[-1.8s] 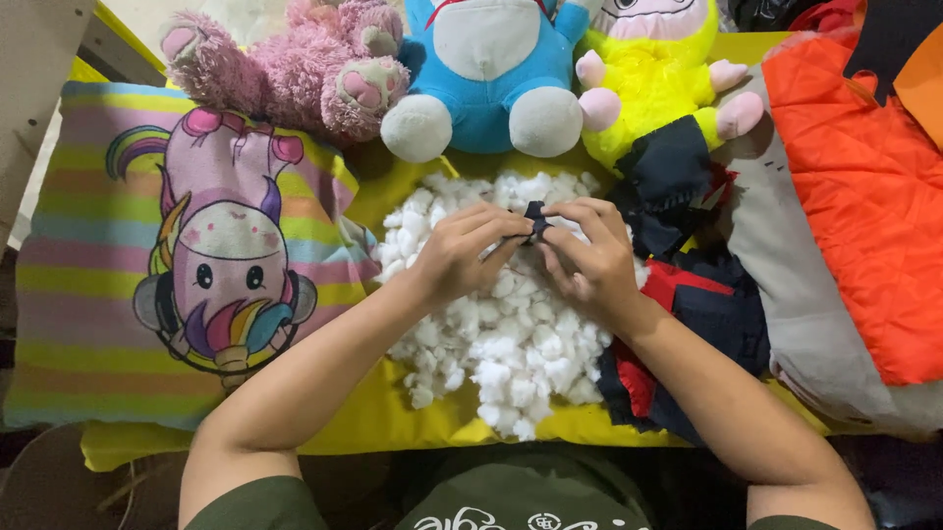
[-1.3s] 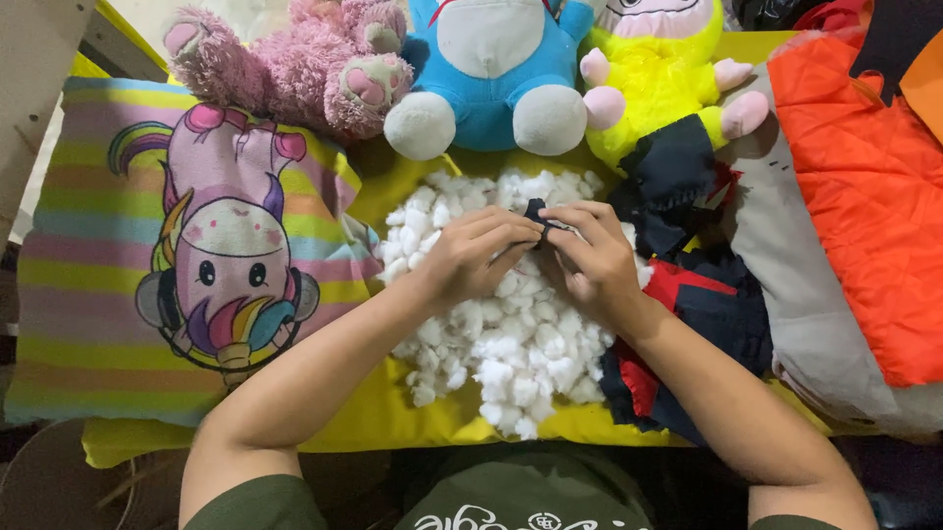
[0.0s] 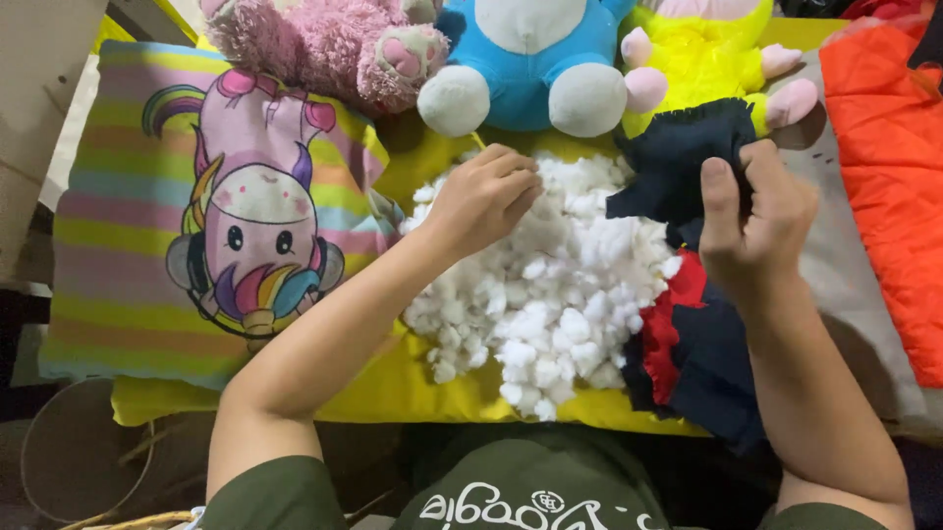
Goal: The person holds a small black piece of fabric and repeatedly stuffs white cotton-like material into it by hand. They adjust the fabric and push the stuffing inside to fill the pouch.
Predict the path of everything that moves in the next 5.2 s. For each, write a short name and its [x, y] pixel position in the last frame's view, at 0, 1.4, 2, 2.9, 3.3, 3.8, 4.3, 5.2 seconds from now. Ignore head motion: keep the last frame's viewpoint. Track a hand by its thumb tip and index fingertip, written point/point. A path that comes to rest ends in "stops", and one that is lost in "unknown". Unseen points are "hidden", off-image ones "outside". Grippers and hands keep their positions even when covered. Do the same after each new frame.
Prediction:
small black fabric pouch: [684, 162] [530, 197] [533, 196] [535, 189] [539, 192] stops
white cotton tuft: hidden [516, 165] [521, 173] [520, 165] [520, 182] [520, 188] [520, 180] [526, 190]
left hand: [533, 190]/[535, 184] [491, 155]/[516, 144] [497, 160]/[517, 180] [508, 157]/[515, 155] [511, 169]/[528, 167] [508, 169]/[534, 172] [518, 173]/[523, 165] [526, 179]/[531, 171]
right hand: [718, 167]/[726, 181] [525, 212]/[531, 172] [525, 213]/[531, 151] [520, 203]/[534, 159] [518, 203]/[526, 167] [523, 205]/[529, 171] [519, 193]/[522, 167] [516, 191]/[524, 171]

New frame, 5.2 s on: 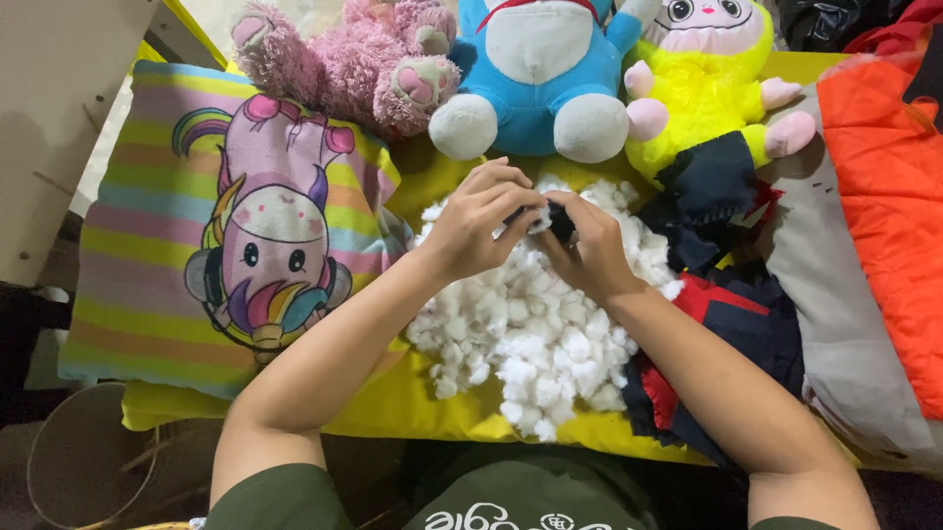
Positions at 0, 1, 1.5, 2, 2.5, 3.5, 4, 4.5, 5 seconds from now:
small black fabric pouch: [556, 222] [541, 218] [530, 218] [529, 213] [525, 212] [539, 203] stops
left hand: [538, 208]/[543, 201] [529, 203]/[526, 205] [525, 222]/[531, 200] [520, 205]/[528, 186] [525, 200]/[535, 188] [533, 212]/[531, 188] [529, 212]/[532, 201] [528, 209]/[531, 195] [530, 218]/[533, 207]
right hand: [528, 219]/[536, 201] [521, 224]/[530, 197] [531, 217]/[531, 205] [538, 222]/[536, 210] [519, 234]/[529, 225] [534, 228]/[534, 211] [542, 224]/[546, 214] [543, 221]/[552, 196] [545, 230]/[539, 223]

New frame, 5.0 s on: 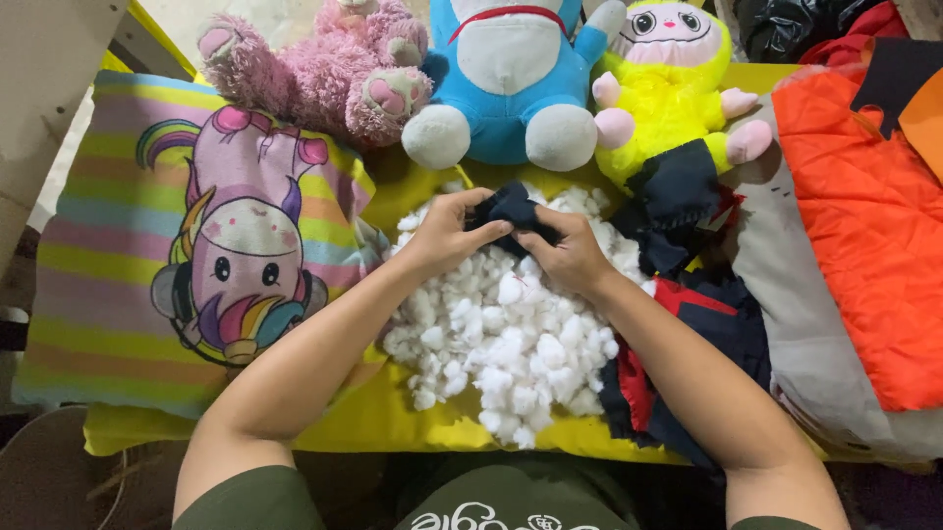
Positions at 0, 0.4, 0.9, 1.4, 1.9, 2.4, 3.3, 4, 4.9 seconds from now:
small black fabric pouch: [511, 213] [508, 211] [506, 214] [500, 213] [504, 221] [507, 220] [519, 224] [521, 222] [539, 258]
left hand: [504, 224]/[507, 214] [500, 219]/[503, 204] [495, 205]/[500, 208] [494, 202]/[497, 207] [496, 201]/[502, 208] [495, 203]/[497, 200] [517, 225]/[525, 214] [513, 222]/[509, 220] [521, 252]/[529, 253]
right hand: [520, 236]/[514, 229] [513, 228]/[519, 202] [510, 235]/[520, 230] [506, 241]/[515, 231] [500, 251]/[511, 237] [513, 247]/[512, 221] [520, 230]/[521, 216] [527, 230]/[524, 205] [566, 281]/[535, 209]

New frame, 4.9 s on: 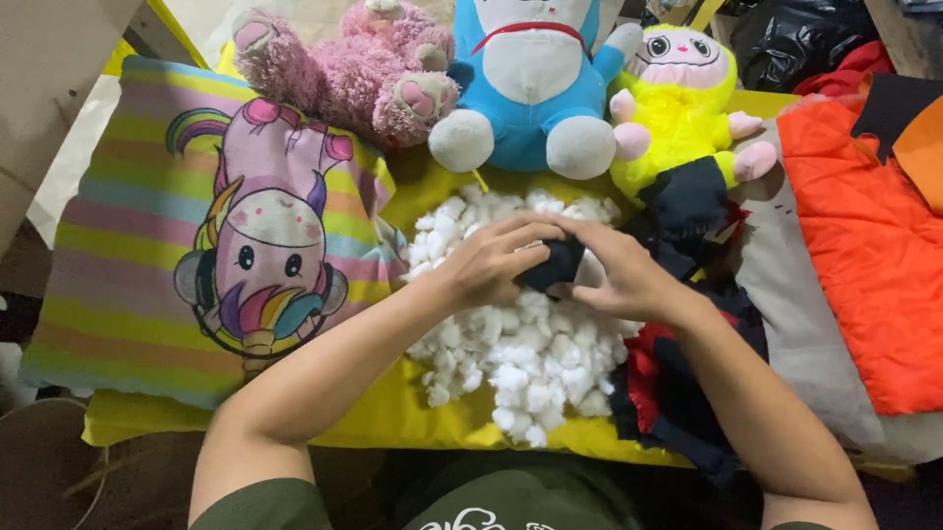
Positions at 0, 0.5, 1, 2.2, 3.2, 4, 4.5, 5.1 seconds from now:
small black fabric pouch: [551, 261] [611, 237] [597, 242] [599, 252] [556, 239] [572, 231] [568, 237] [558, 220]
left hand: [536, 253]/[544, 255] [481, 219]/[487, 210] [502, 223]/[524, 220] [523, 221]/[531, 218] [544, 237]/[542, 234] [468, 224]/[468, 225] [499, 192]/[518, 184] [500, 191]/[512, 182]
right hand: [574, 285]/[549, 215] [594, 243]/[618, 206] [567, 257]/[606, 207] [576, 267]/[600, 206] [531, 253]/[555, 204] [552, 234]/[559, 202] [549, 237]/[556, 211] [552, 238]/[568, 175]

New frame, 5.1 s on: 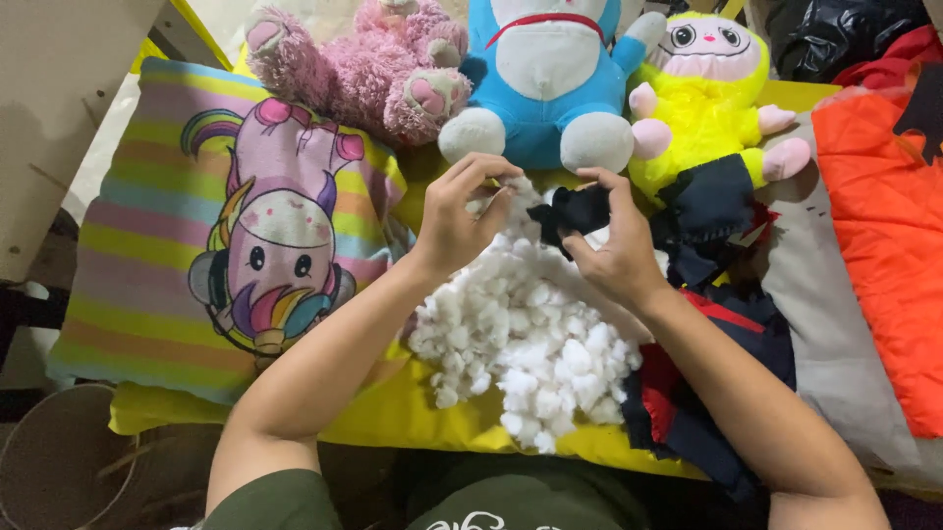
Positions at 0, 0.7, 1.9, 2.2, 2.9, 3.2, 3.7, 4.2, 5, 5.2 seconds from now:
small black fabric pouch: [572, 213] [537, 223] [529, 213] [541, 219] [530, 219] [524, 216] [520, 215] [521, 205] [483, 190] [485, 178]
white cotton tuft: [511, 194] [516, 200] [520, 201] [529, 211] [533, 206] [528, 201] hidden hidden hidden hidden
left hand: [509, 183]/[521, 174] [507, 193]/[521, 195] [522, 220]/[526, 196] [528, 219]/[531, 209] [513, 196]/[526, 194] [509, 186]/[519, 185] [513, 188]/[526, 192] [522, 208]/[522, 186] [450, 170]/[474, 169] [467, 176]/[473, 162]
right hand: [565, 232]/[583, 166] [512, 231]/[532, 200] [529, 226]/[539, 195] [524, 229]/[538, 190] [538, 217]/[535, 208] [530, 214]/[535, 207] [511, 228]/[521, 214] [520, 217]/[535, 206] [519, 200]/[524, 204] [504, 198]/[514, 188]

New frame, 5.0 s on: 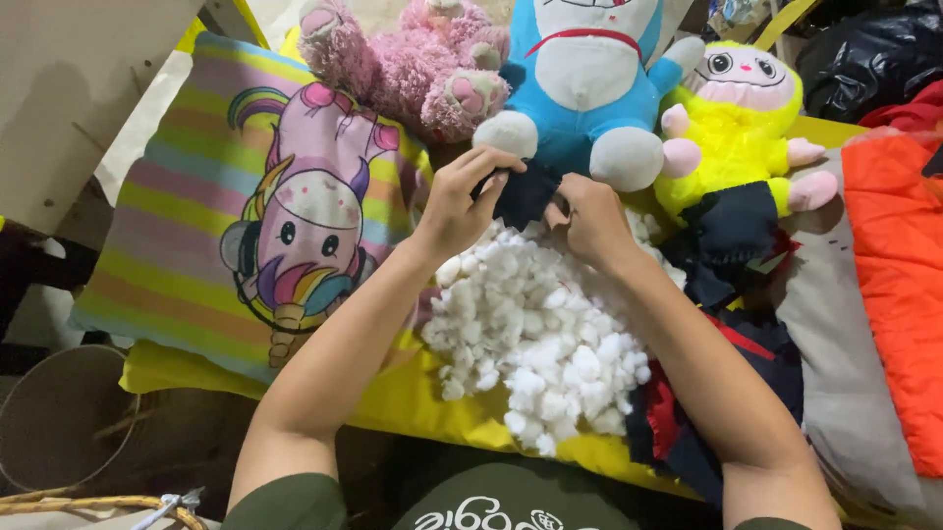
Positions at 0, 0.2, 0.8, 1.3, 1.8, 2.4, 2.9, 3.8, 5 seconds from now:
small black fabric pouch: [525, 193] [528, 182] [533, 188] [575, 236] [595, 259] [599, 257] [601, 258] [606, 261] [603, 280]
left hand: [500, 169]/[524, 170] [515, 176]/[524, 163] [524, 179]/[534, 165] [576, 234]/[587, 222] [594, 262]/[612, 248] [587, 255]/[609, 242] [587, 256]/[611, 244] [590, 259]/[615, 246] [594, 280]/[631, 260]
right hand: [555, 208]/[559, 213] [540, 204]/[551, 197] [572, 207]/[567, 199] [648, 225]/[653, 209] [649, 267]/[635, 258] [665, 261]/[648, 244] [668, 300]/[643, 234] [664, 255]/[680, 256] [606, 291]/[618, 281]

